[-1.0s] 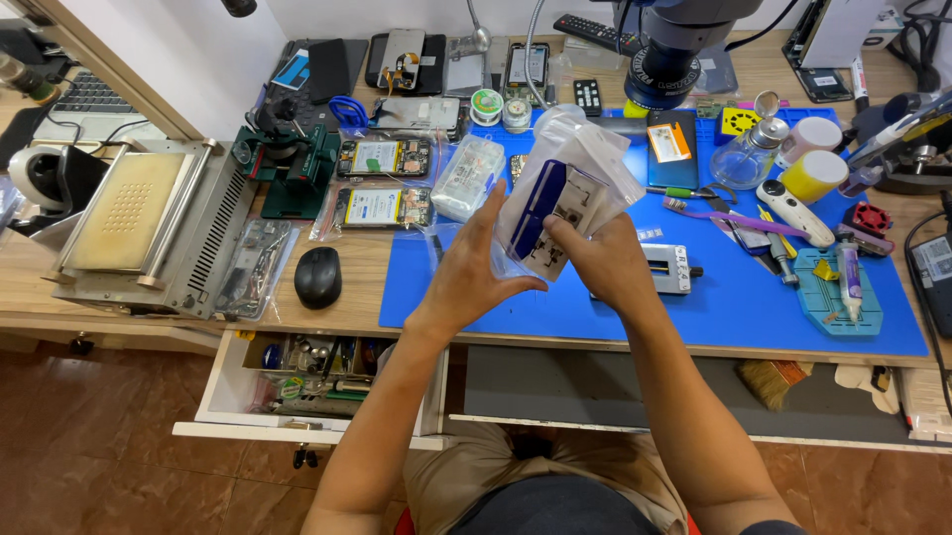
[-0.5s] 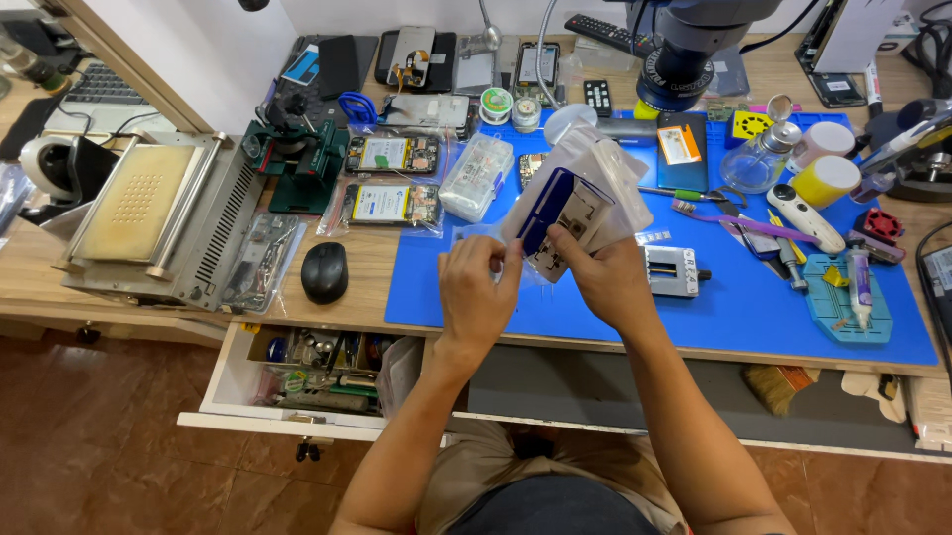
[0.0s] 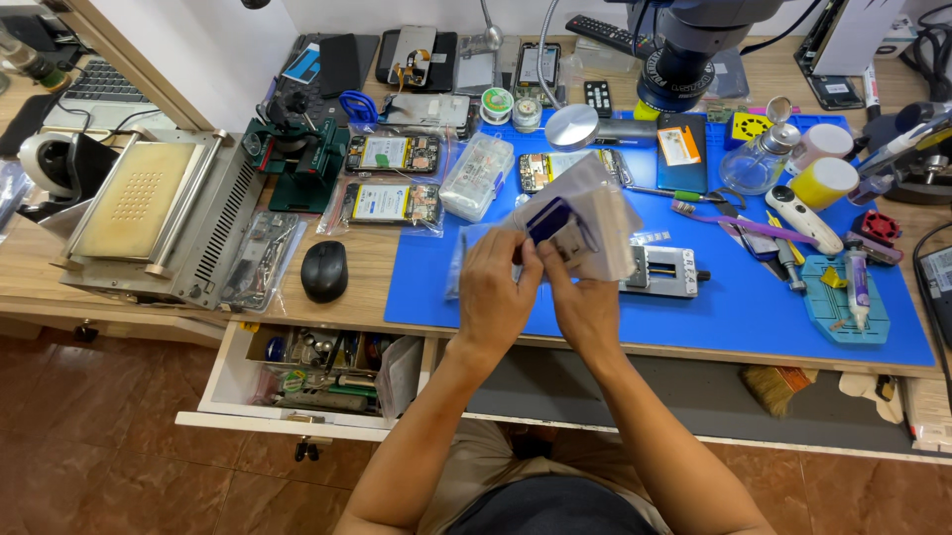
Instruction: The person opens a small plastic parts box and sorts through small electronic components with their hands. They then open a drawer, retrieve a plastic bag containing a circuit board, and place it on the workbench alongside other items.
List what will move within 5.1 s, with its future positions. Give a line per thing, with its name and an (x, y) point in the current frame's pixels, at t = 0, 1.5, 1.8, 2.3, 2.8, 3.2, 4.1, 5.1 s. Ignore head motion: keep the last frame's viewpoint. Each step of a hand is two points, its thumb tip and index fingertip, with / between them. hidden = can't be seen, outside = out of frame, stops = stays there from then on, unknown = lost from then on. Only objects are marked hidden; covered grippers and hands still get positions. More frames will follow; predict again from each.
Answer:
stack of plastic packets with purple-striped circuit board: (577, 223) (628, 189) (629, 190) (617, 193) (603, 209) (583, 216) (574, 225) (566, 234)
clear zip bag with small parts: (483, 256) (541, 240) (538, 243) (541, 228) (557, 240) (549, 238) (557, 229) (557, 236)
left hand: (528, 243)/(530, 254) (508, 233)/(516, 210) (533, 256)/(522, 206) (530, 244)/(501, 199) (573, 269)/(543, 189) (572, 258)/(538, 176) (492, 229)/(499, 213) (482, 235)/(496, 222)
right hand: (541, 244)/(561, 225) (654, 192)/(646, 179) (647, 188)/(647, 178) (640, 193)/(636, 188) (594, 207)/(598, 217) (579, 205)/(583, 219) (629, 204)/(609, 226) (620, 207)/(620, 209)

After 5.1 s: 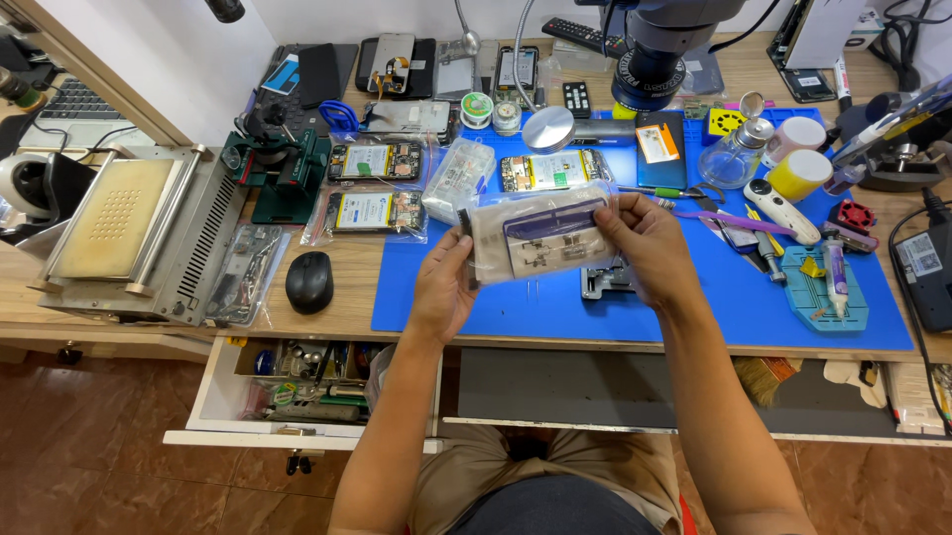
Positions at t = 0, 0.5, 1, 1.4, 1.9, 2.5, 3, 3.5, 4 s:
stack of plastic packets with purple-striped circuit board: (547, 235) (548, 241) (539, 235) (532, 224) (500, 236) (510, 304) (507, 285) (489, 291) (359, 199)
clear zip bag with small parts: (538, 236) (543, 242) (539, 235) (544, 222) (515, 230) (506, 293) (507, 276) (489, 279) (359, 199)
left hand: (464, 238)/(478, 225) (483, 249)/(481, 243) (471, 232)/(476, 224) (487, 255)/(496, 227) (474, 256)/(475, 231) (490, 251)/(485, 227) (455, 234)/(456, 228) (449, 233)/(454, 231) (299, 261)/(268, 243)
right hand: (598, 205)/(600, 208) (608, 199)/(598, 199) (595, 210)/(596, 209) (626, 193)/(618, 201) (584, 212)/(596, 212) (539, 248)/(538, 223) (551, 229)/(554, 230) (520, 239)/(523, 227) (407, 212)/(389, 187)

